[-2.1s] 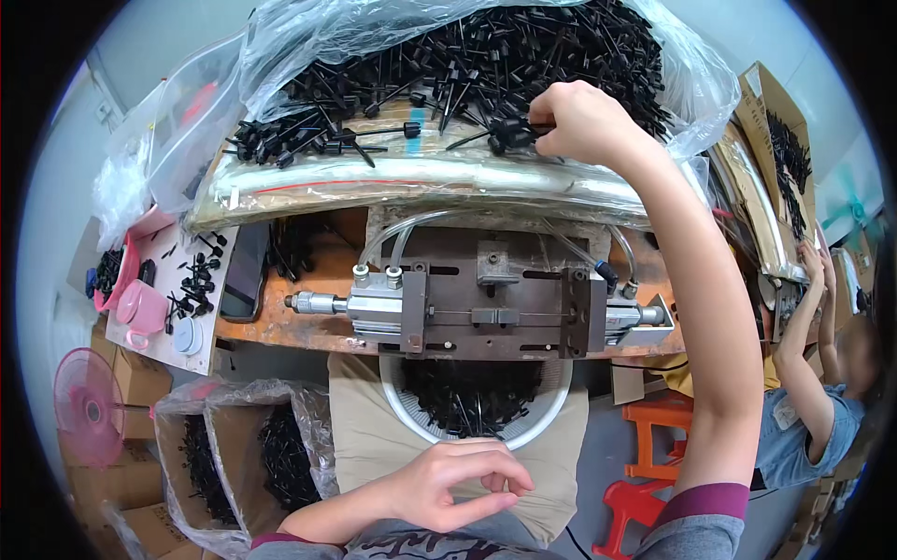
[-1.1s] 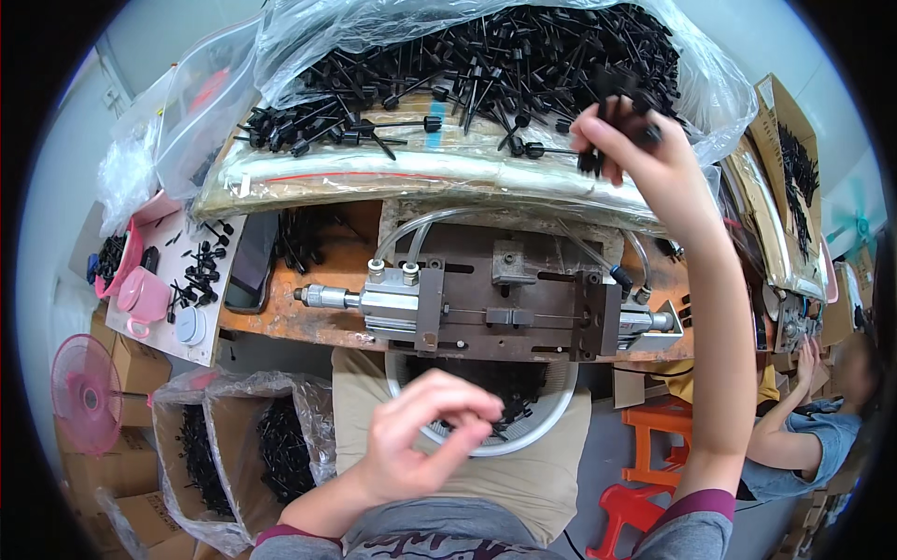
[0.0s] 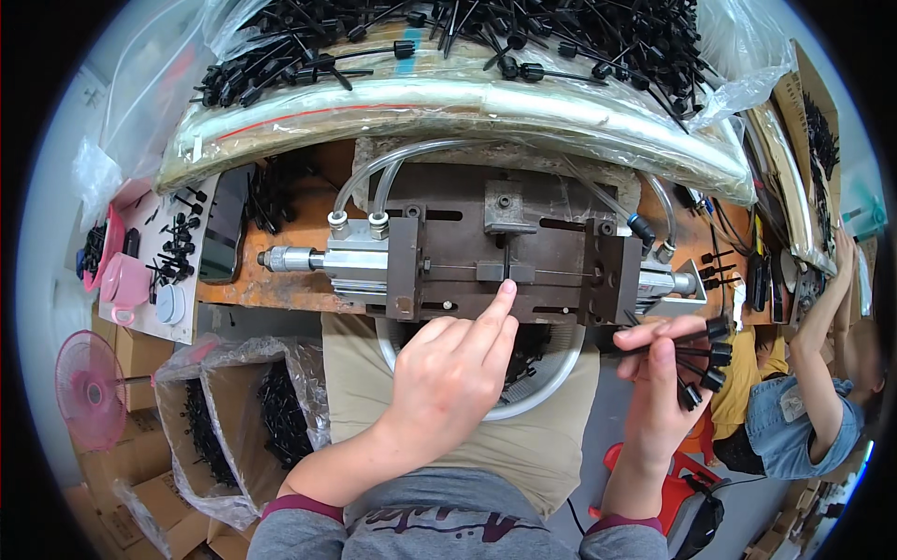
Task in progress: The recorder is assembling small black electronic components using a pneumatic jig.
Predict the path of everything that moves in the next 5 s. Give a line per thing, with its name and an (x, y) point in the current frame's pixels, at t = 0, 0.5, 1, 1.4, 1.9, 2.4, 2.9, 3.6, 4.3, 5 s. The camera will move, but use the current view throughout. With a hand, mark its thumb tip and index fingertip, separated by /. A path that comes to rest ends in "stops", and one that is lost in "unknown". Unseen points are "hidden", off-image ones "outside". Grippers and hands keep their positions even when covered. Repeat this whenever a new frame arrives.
bunch of black plastic pins: (694, 357) (677, 376) (572, 402) (629, 395) (602, 405) (581, 414) (610, 407) (636, 410) (592, 401) hidden
black plastic pin: (506, 266) (512, 251) (507, 291) hidden hidden hidden hidden hidden hidden hidden
black plastic pin: hidden hidden hidden (523, 268) (508, 261) (506, 290) hidden hidden hidden hidden
left hand: (499, 350)/(503, 327) (503, 342)/(509, 313) (552, 426)/(563, 379) (514, 352)/(513, 325) (505, 343)/(507, 319) (548, 420)/(551, 363) (506, 360)/(508, 333) (506, 346)/(504, 321) (503, 355)/(511, 325) (506, 342)/(509, 319)
right hand: (660, 338)/(661, 325) (646, 346)/(671, 339) (564, 346)/(571, 329) (614, 344)/(629, 337) (579, 359)/(595, 343) (559, 366)/(579, 353) (567, 381)/(616, 354) (604, 366)/(621, 351) (533, 404)/(603, 330) (532, 386)/(547, 368)

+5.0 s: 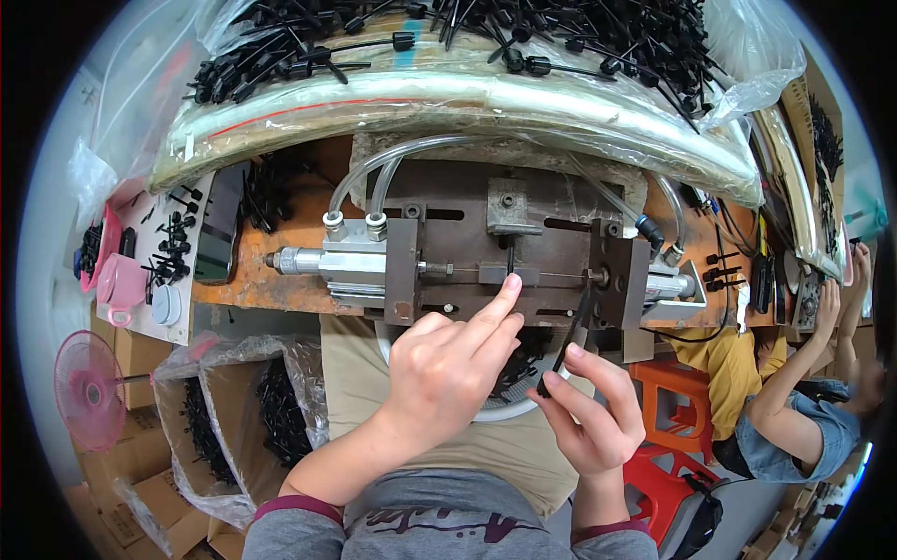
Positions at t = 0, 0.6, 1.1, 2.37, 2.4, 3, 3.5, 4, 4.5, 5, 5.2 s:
black plastic pin: (568, 343) (511, 266) (503, 292) hidden hidden hidden hidden hidden hidden hidden hidden
small bunch of black plastic pins: hidden hidden hidden (618, 135) (597, 195) (530, 338) hidden hidden hidden hidden hidden
black plastic pin: hidden hidden hidden hidden hidden hidden (607, 335) (595, 343) (523, 301) (513, 263) (510, 262)
black plastic pin: hidden hidden hidden hidden hidden (574, 66) (574, 66) (574, 66) (574, 66) (586, 77) (577, 165)
left hand: (508, 347)/(511, 323) (491, 448)/(493, 409) (493, 450)/(492, 423) (454, 374)/(444, 322) (453, 365)/(440, 301) (528, 432)/(520, 369) (509, 356)/(506, 333) (516, 372)/(526, 335) (494, 378)/(517, 341) (500, 351)/(508, 327) (499, 351)/(505, 326)
right hand: (534, 391)/(550, 375) (505, 350)/(509, 333) (544, 280)/(547, 255) (600, 96)/(580, 113) (578, 134)/(557, 156) (528, 379)/(524, 344) (605, 349)/(619, 311) (594, 326)/(604, 322) (557, 186)/(562, 161) (557, 92)/(568, 75) (576, 220)/(586, 173)

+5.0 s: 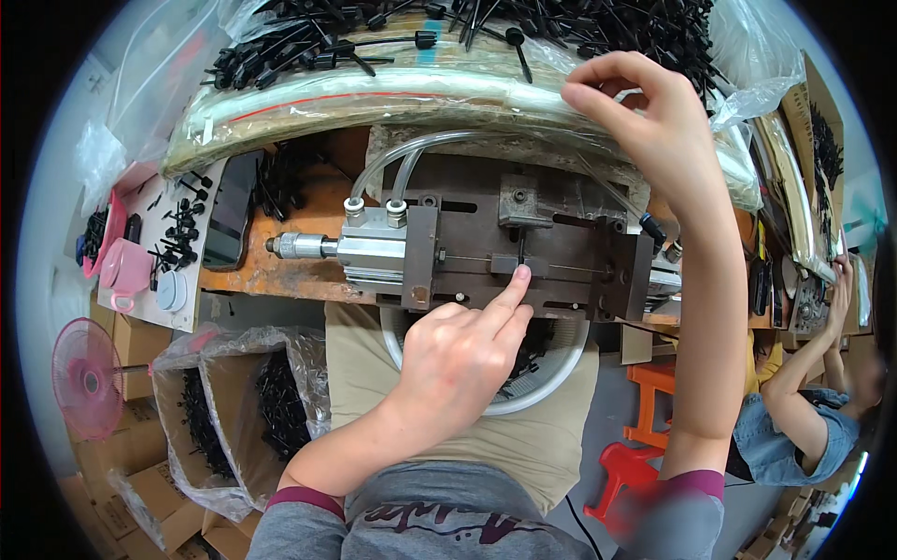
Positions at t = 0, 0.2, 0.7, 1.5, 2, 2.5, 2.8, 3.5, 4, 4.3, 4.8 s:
black plastic pin: (596, 81) (588, 160) (522, 260) (514, 279) hidden hidden hidden hidden hidden hidden hidden
black plastic pin: (520, 52) (520, 52) (529, 65) (417, 116) (517, 302) (519, 285) (519, 264) (519, 248) (521, 247) hidden hidden
bunch of black plastic pins: hidden hidden hidden hidden (563, 46) (555, 54) (542, 62) (547, 45) (666, 44) (645, 157) (587, 277)
left hand: (507, 340)/(516, 316) (507, 340)/(513, 315) (516, 64)/(528, 47) (426, 200)/(428, 72) (504, 383)/(517, 344) (513, 363)/(519, 335) (519, 355)/(522, 335) (510, 334)/(514, 316) (511, 335)/(515, 317) (519, 370)/(527, 323) (489, 354)/(507, 320)
right hand: (568, 94)/(578, 79) (585, 212)/(595, 168) (522, 344)/(529, 327) (654, 84)/(640, 57) (595, 58)/(552, 23) (569, 73)/(545, 28) (579, 73)/(538, 38) (556, 60)/(540, 24) (672, 30)/(655, 23) (665, 147)/(640, 122) (602, 277)/(589, 246)

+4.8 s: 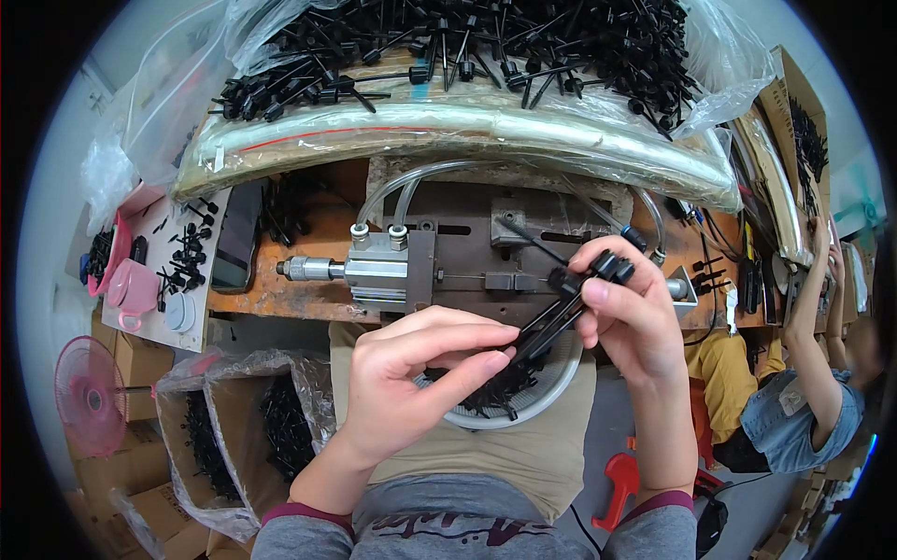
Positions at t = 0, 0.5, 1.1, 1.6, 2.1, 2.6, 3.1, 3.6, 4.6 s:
bunch of black plastic pins: (575, 287) (641, 285) (619, 350) (571, 346) (621, 340) (602, 356) (607, 324) (607, 330) hidden
black plastic pin: hidden hidden hidden (556, 368) (513, 278) (514, 294) hidden hidden hidden
black plastic pin: hidden hidden hidden hidden hidden hidden (511, 294) (514, 272) hidden
left hand: (489, 362)/(504, 329) (520, 366)/(506, 341) (517, 351)/(509, 326) (541, 402)/(548, 363) (507, 357)/(513, 332) (539, 387)/(536, 348) (508, 366)/(512, 340) (505, 352)/(509, 328) (505, 360)/(511, 335)
right hand: (588, 286)/(576, 260) (642, 286)/(648, 256) (595, 349)/(618, 332) (564, 367)/(571, 347) (601, 355)/(617, 339) (584, 361)/(599, 344) (595, 346)/(610, 334) (600, 351)/(616, 345) (611, 367)/(642, 320)

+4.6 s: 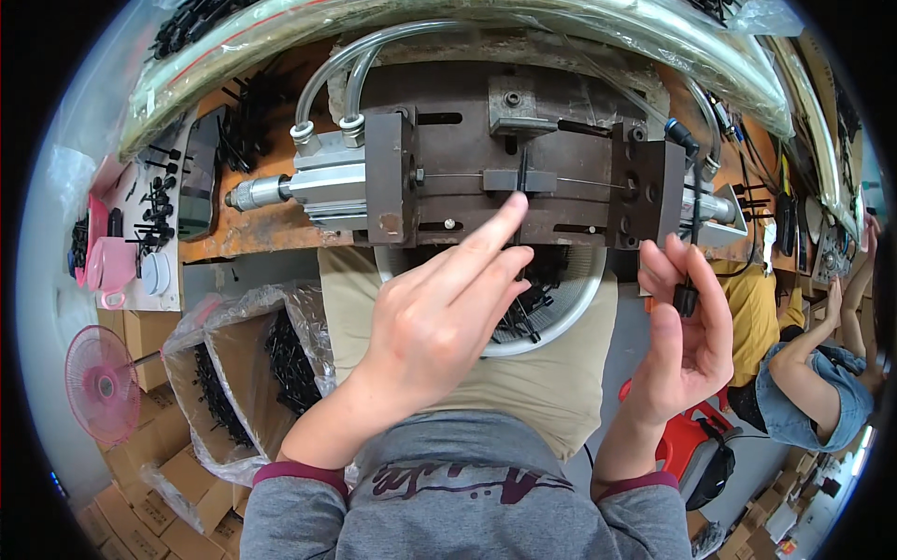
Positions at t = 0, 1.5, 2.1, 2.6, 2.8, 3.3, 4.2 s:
black plastic pin: (691, 252) (523, 198) hidden hidden hidden hidden hidden
black plastic pin: hidden hidden hidden (516, 324) (515, 356) (510, 387) (539, 431)
left hand: (511, 285)/(518, 254) (438, 340)/(436, 326) (447, 344)/(453, 337) (481, 357)/(481, 329) (489, 354)/(487, 308) (475, 417)/(491, 388) (522, 451)/(529, 441)
right hand: (649, 303)/(691, 245) (532, 263)/(531, 231) (513, 319)/(522, 315) (541, 338)/(545, 329) (545, 362)/(549, 352) (551, 371)/(549, 355) (571, 388)/(563, 384)

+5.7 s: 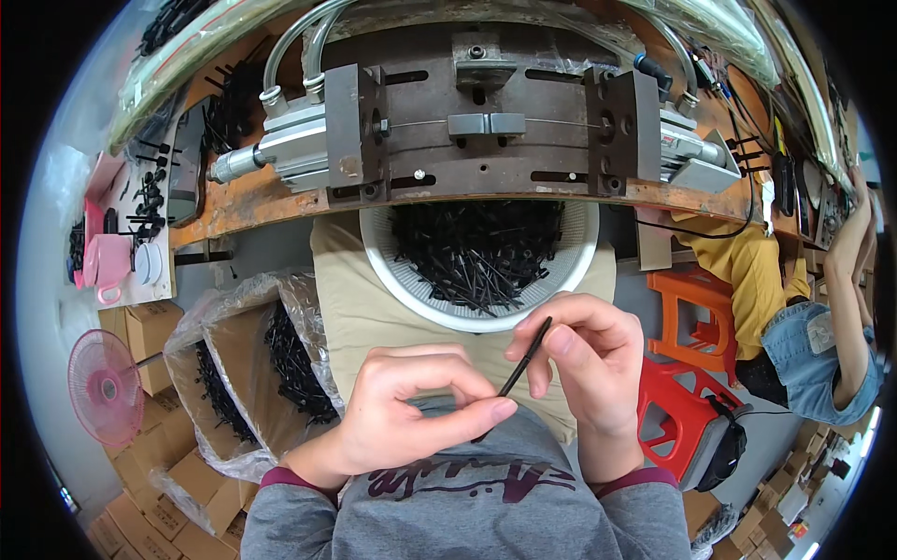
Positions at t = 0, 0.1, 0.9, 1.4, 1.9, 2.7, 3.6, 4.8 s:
black plastic pin: (520, 368) (518, 368) (364, 215) hidden hidden hidden hidden hidden
black plastic pin: hidden hidden hidden hidden outside (472, 17) (494, 120) hidden
small bunch of black plastic pins: hidden hidden hidden hidden hidden outside outside (599, 215)
left hand: (501, 407)/(489, 407) (500, 409)/(493, 408) (393, 271)/(399, 249) unknown
right hand: (545, 334)/(520, 317) (541, 332)/(525, 319) (578, 299)/(565, 268) (570, 300)/(563, 283) (553, 298)/(550, 280) outside outside (589, 213)/(587, 200)

